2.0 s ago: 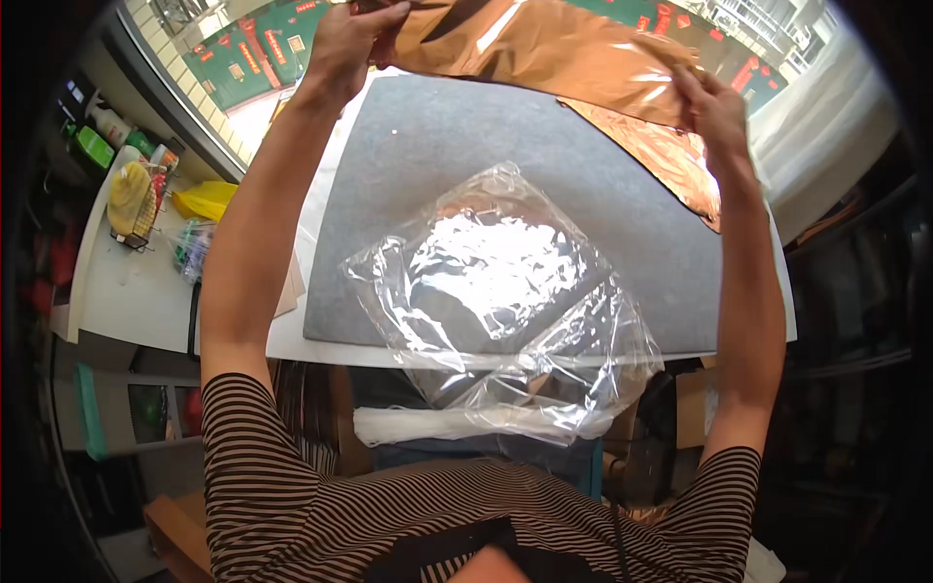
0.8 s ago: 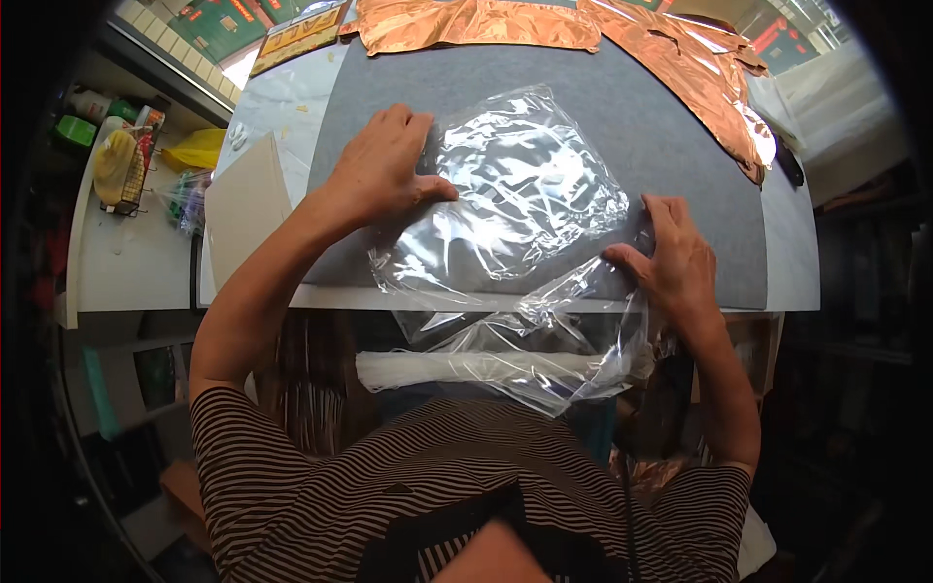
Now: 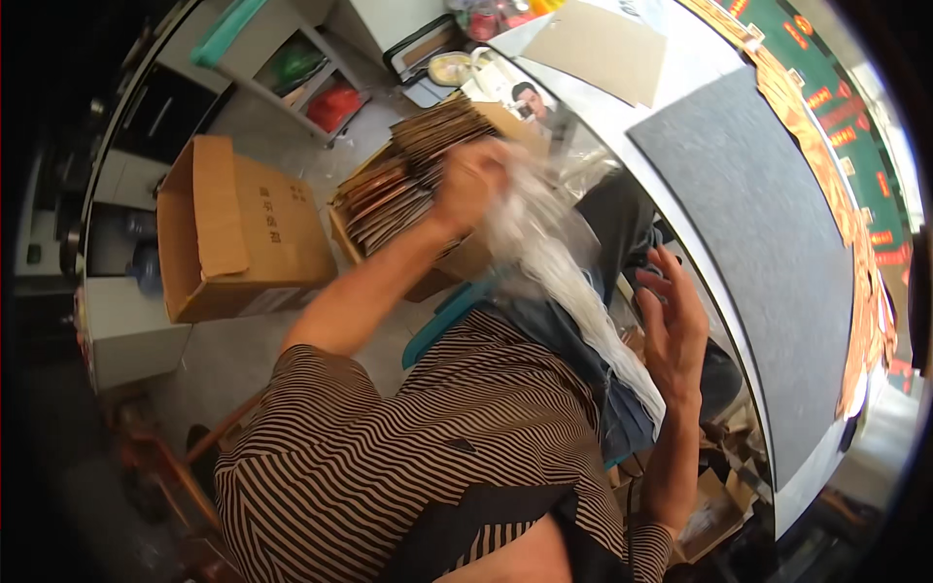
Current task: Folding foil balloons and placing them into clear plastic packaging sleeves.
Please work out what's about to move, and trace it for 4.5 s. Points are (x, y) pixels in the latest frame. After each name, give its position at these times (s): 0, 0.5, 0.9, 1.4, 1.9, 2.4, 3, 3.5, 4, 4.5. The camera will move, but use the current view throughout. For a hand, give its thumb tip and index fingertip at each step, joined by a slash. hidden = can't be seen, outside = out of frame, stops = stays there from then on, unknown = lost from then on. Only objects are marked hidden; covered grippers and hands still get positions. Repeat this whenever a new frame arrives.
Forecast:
clear plastic sleeve: (532, 226) (332, 133) hidden hidden hidden hidden hidden hidden hidden hidden
copper number-one foil balloon stack: hidden hidden hidden (560, 530) (560, 530) (552, 528) outside (727, 539) (766, 274) (754, 273)
clear plastic sleeve with white label: hidden hidden hidden (560, 530) (560, 530) (552, 528) outside (723, 543) (765, 280) (760, 274)
left hand: (506, 167)/(528, 161) (344, 115)/(314, 125) (448, 116)/(431, 126) (601, 307)/(581, 304) (613, 340)/(604, 328) (625, 357)/(618, 339) (649, 397)/(643, 383) (782, 442)/(776, 432) (765, 201)/(766, 191) (742, 182)/(743, 179)
right hand: (651, 293)/(658, 251) (691, 343)/(689, 329) (715, 485)/(719, 477) (552, 556)/(551, 558) (544, 522)/(535, 523) (530, 516)/(514, 515) outside outside (830, 323)/(825, 316) (818, 306)/(807, 303)

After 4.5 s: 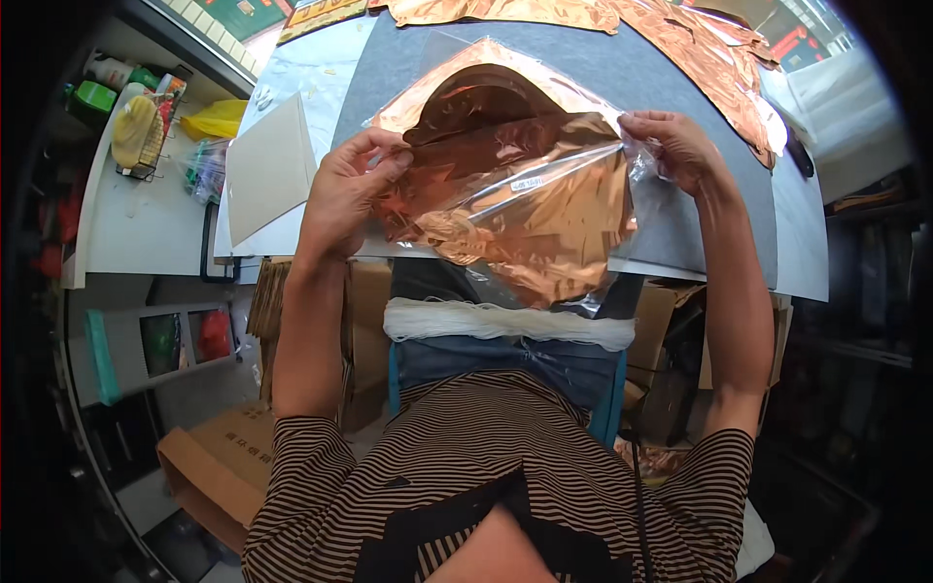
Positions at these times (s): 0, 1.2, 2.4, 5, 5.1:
copper number-one foil balloon stack: (510, 189) (426, 161) (446, 169) (412, 144) (415, 144)
clear plastic sleeve with white label: (518, 182) (431, 162) (453, 167) (445, 151) (444, 152)
left hand: (407, 154)/(408, 147) (436, 205)/(422, 161) (373, 148)/(349, 118) (432, 7)/(443, 23) (430, 8)/(439, 24)
right hand: (626, 117)/(618, 123) (572, 149)/(564, 117) (483, 84)/(479, 58) (531, 203)/(549, 148) (536, 197)/(554, 149)

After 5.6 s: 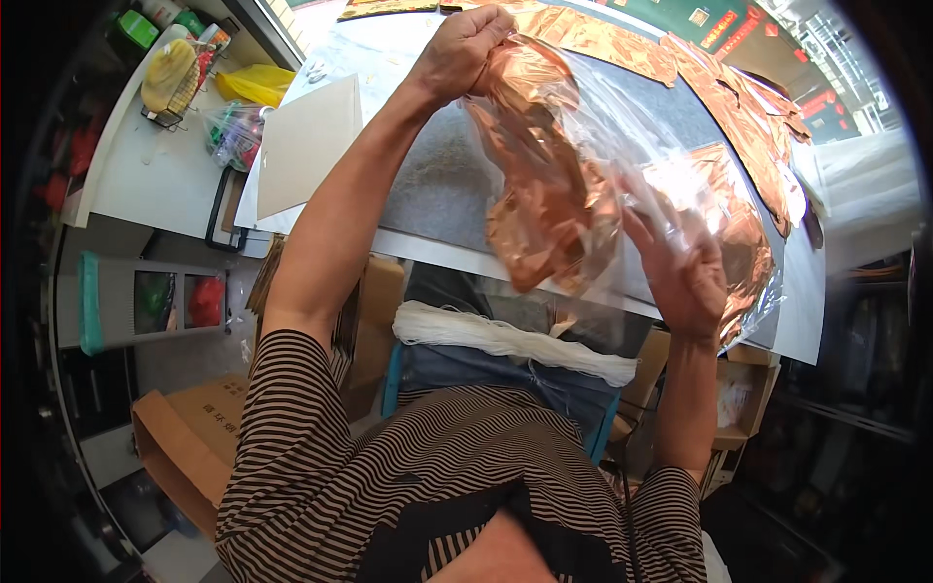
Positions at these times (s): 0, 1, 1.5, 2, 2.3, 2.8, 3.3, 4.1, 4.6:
copper number-one foil balloon stack: (542, 168) (508, 188) (514, 189) (531, 193) (531, 193) (531, 193) (531, 193) (531, 201) (540, 194)
clear plastic sleeve with white label: (576, 168) (565, 196) (575, 205) (580, 202) (567, 182) (531, 169) (562, 197) (557, 205) (559, 196)
left hand: (510, 19)/(502, 42) (519, 153)/(513, 108) (514, 160)/(505, 133) (621, 185)/(617, 180) (572, 137)/(578, 137) (464, 104)/(475, 96) (604, 226)/(612, 218) (509, 144)/(481, 122) (498, 96)/(509, 95)
right hand: (670, 264)/(657, 264) (650, 231)/(640, 204) (726, 217)/(709, 223) (702, 205)/(677, 155) (617, 220)/(602, 168) (594, 237)/(594, 232) (612, 232)/(594, 192) (638, 233)/(642, 200) (610, 213)/(615, 183)

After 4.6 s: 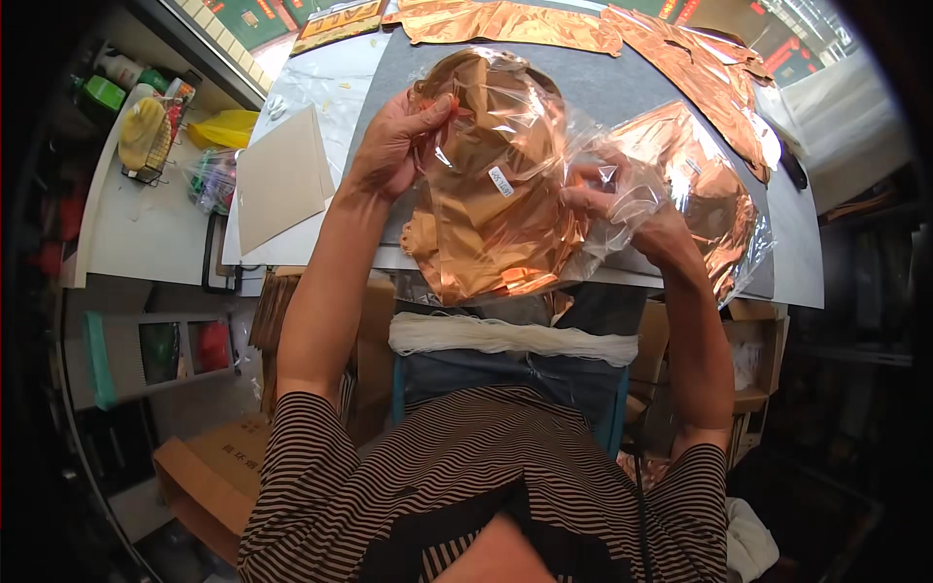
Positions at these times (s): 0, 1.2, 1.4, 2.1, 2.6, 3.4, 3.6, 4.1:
copper number-one foil balloon stack: (493, 182) (521, 196) (515, 221) (524, 237) (550, 259) (533, 278) (539, 290) (658, 231)
clear plastic sleeve with white label: (518, 182) (543, 185) (537, 206) (505, 211) (473, 225) (503, 264) (451, 256) (203, 360)
left hand: (441, 98)/(453, 96) (446, 106)/(467, 121) (466, 124)/(481, 141) (391, 106)/(423, 117) (295, 143)/(328, 147) (493, 257)/(497, 223) (343, 199)/(360, 188) (138, 380)/(145, 383)
right hand: (569, 188)/(573, 159) (591, 191)/(582, 183) (575, 198)/(570, 204) (594, 227)/(583, 217) (645, 232)/(626, 207) (576, 249)/(553, 235) (629, 253)/(604, 223) (739, 242)/(726, 209)

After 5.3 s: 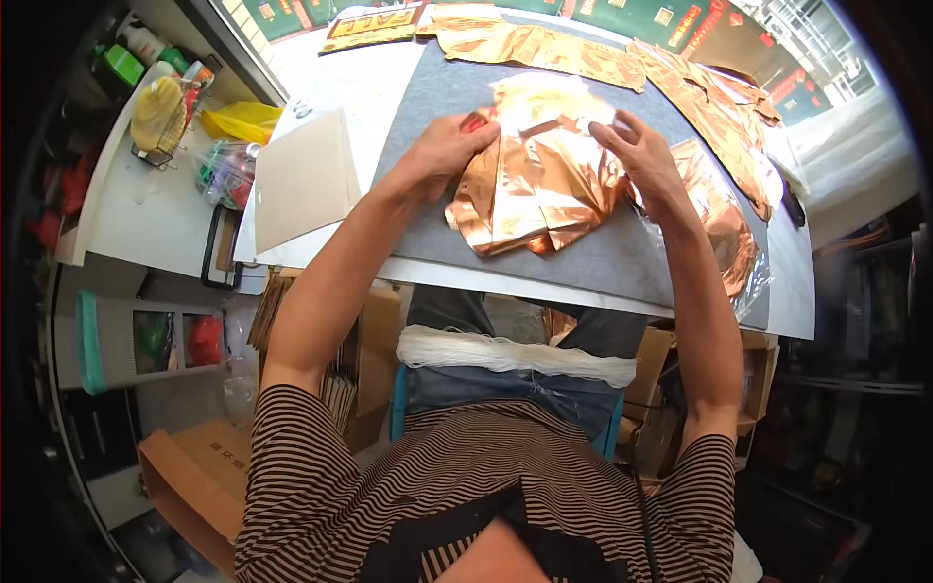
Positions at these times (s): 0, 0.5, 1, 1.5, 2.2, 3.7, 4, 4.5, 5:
copper number-one foil balloon stack: (536, 168) (553, 185) (610, 225) (600, 157) (541, 199) (546, 43) (536, 56) (540, 52) (551, 47)
left hand: (506, 125)/(507, 137) (543, 150)/(576, 119) (619, 195)/(653, 193) (554, 137)/(609, 89) (421, 167)/(405, 137) outside (455, 19)/(437, 12) (491, 75)/(499, 47) (514, 70)/(516, 51)
right hand: (592, 132)/(589, 134) (562, 128)/(599, 113) (604, 128)/(604, 152) (700, 120)/(695, 127) (668, 228)/(670, 238) (639, 46)/(640, 48) (628, 60)/(634, 48) (598, 89)/(596, 70) (704, 124)/(706, 108)

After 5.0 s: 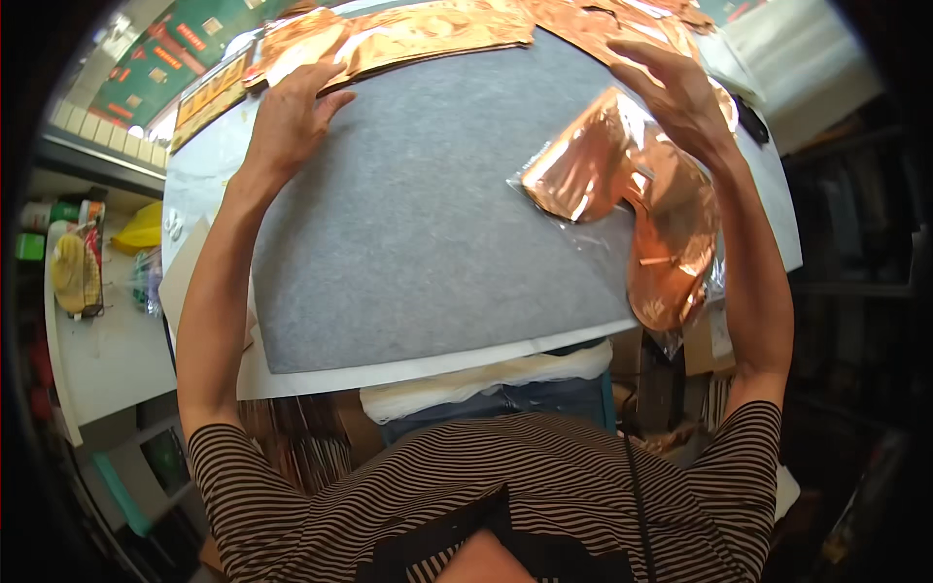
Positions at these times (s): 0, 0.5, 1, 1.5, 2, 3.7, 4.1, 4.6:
curved copper foil balloons in clear sleeve: (649, 189) (655, 213) (660, 223) (655, 220) (654, 220) (575, 282) (582, 284) (615, 298)
left hand: (352, 93)/(348, 66) (584, 155)/(547, 146) (582, 172)/(556, 167) (586, 178)/(557, 172) (584, 177)/(552, 164) (664, 265)/(669, 263) (668, 268)/(672, 266) (705, 260)/(706, 261)
right hand: (619, 69)/(618, 44) (700, 278)/(736, 262) (705, 291)/(737, 279) (690, 310)/(676, 309) (680, 316)/(666, 321) (661, 329)/(652, 329) (673, 301)/(672, 293) (706, 298)/(704, 292)

